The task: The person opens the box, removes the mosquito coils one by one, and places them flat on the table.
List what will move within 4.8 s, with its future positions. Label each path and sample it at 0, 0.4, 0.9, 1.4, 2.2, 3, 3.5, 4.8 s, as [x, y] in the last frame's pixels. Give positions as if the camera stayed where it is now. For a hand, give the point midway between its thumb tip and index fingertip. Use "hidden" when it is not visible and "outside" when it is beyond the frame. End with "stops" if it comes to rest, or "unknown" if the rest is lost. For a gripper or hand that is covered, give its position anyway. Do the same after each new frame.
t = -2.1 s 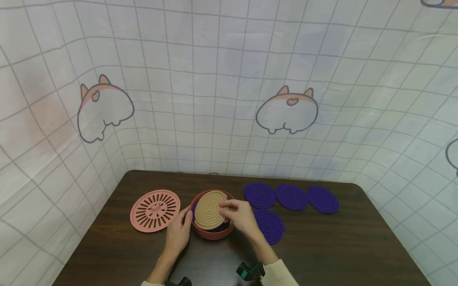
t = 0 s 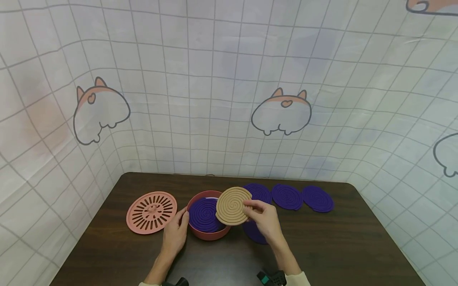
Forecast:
tan spiral mosquito coil: [234, 206] [241, 205] [253, 204] [262, 202] [277, 201] [291, 204] [296, 210] [300, 220]
right hand: [242, 204] [249, 204] [260, 202] [269, 201] [284, 201] [296, 204] [301, 208] [306, 217]

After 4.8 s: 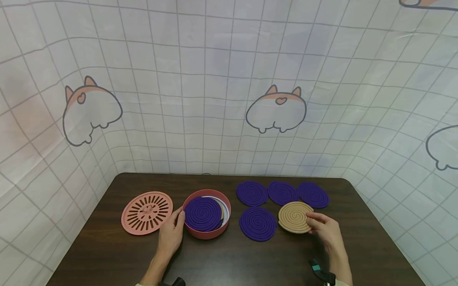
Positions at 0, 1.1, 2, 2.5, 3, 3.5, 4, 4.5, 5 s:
right hand: [302, 213] [302, 218] [303, 219] [305, 218] [305, 217] [306, 212] [302, 207] [295, 202] [284, 196]

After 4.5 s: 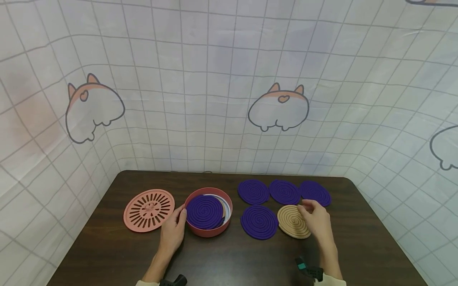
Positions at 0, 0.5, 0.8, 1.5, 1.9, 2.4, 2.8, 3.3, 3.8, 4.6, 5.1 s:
right hand: [297, 201] [286, 195] [278, 193] [260, 190] [249, 190] [238, 192] [230, 194] [224, 195] [217, 198] stops

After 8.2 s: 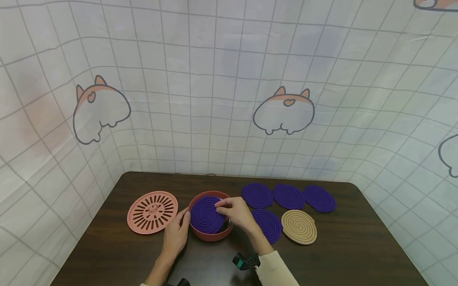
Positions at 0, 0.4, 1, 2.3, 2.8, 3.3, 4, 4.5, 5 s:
purple spiral mosquito coil: [208, 215] [209, 215] [210, 213] [218, 210] [225, 209] [233, 208] [243, 208] [250, 206] [260, 205]
right hand: [216, 205] [217, 205] [219, 203] [229, 201] [236, 201] [243, 202] [252, 202] [259, 201] [269, 200]

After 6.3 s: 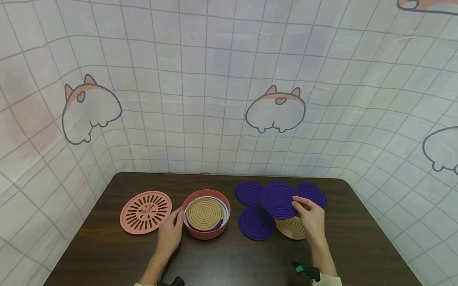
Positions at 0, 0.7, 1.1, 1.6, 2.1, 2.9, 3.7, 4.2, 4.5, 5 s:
purple spiral mosquito coil: [281, 201] [295, 202] [302, 202] [309, 204] [316, 207] [324, 214] [328, 220] [328, 222] stops
right hand: [289, 197] [303, 199] [309, 199] [315, 202] [321, 206] [329, 211] [333, 217] [332, 221] [333, 222] [334, 224]

